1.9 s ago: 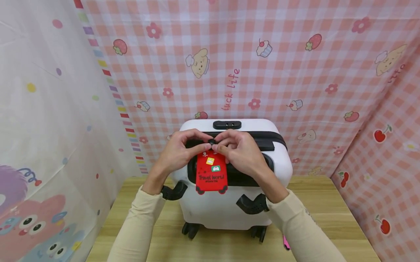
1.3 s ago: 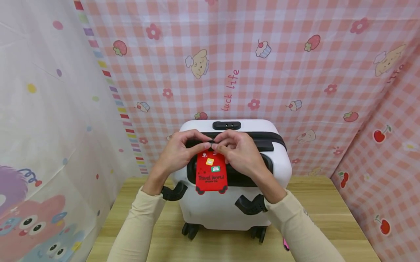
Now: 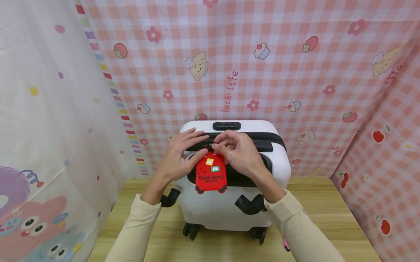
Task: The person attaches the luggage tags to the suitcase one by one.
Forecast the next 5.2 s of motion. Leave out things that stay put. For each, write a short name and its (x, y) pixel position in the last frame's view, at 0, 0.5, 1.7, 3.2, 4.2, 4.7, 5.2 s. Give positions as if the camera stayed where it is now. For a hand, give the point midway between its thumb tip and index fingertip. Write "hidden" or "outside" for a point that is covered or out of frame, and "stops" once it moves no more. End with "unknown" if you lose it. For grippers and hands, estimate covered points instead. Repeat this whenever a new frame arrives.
pink luggage tag: (286, 244) (286, 244) (286, 244) (292, 234) stops
right hand: (212, 145) (216, 140) (304, 166) (291, 216) stops

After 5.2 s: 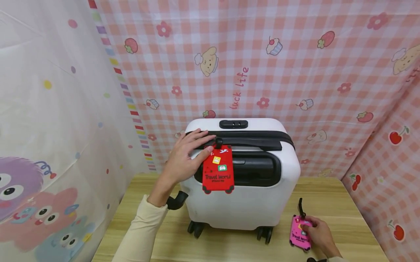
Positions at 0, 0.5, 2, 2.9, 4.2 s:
pink luggage tag: (301, 233) (301, 233) (312, 202) (319, 194) (285, 201)
right hand: (298, 217) (298, 215) (310, 183) (319, 171) (276, 170)

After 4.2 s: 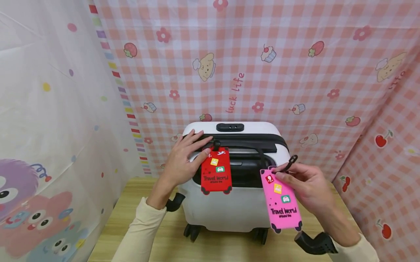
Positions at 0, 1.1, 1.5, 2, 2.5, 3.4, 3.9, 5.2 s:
pink luggage tag: (281, 199) (261, 187) (258, 184) (258, 183) (258, 185) (259, 184) (258, 185) (254, 183)
left hand: (209, 144) (209, 144) (209, 144) (210, 144) (210, 144) (226, 138) (241, 144) (239, 142)
right hand: (272, 171) (251, 163) (248, 160) (247, 158) (247, 160) (247, 159) (247, 160) (244, 158)

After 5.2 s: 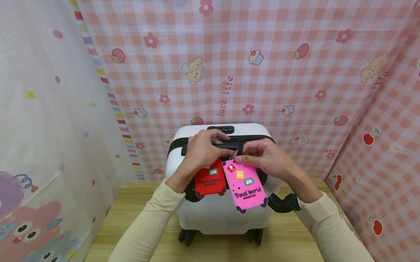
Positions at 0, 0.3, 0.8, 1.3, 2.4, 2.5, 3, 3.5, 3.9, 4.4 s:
pink luggage tag: (244, 185) (244, 185) (244, 184) (243, 184) (241, 177) (241, 175) stops
left hand: (230, 145) (228, 143) (227, 139) (228, 140) (226, 135) (226, 134) (229, 132) (230, 137) stops
right hand: (234, 160) (235, 160) (235, 160) (235, 160) (238, 153) (236, 153) (231, 146) (236, 136) (236, 137) (233, 140)

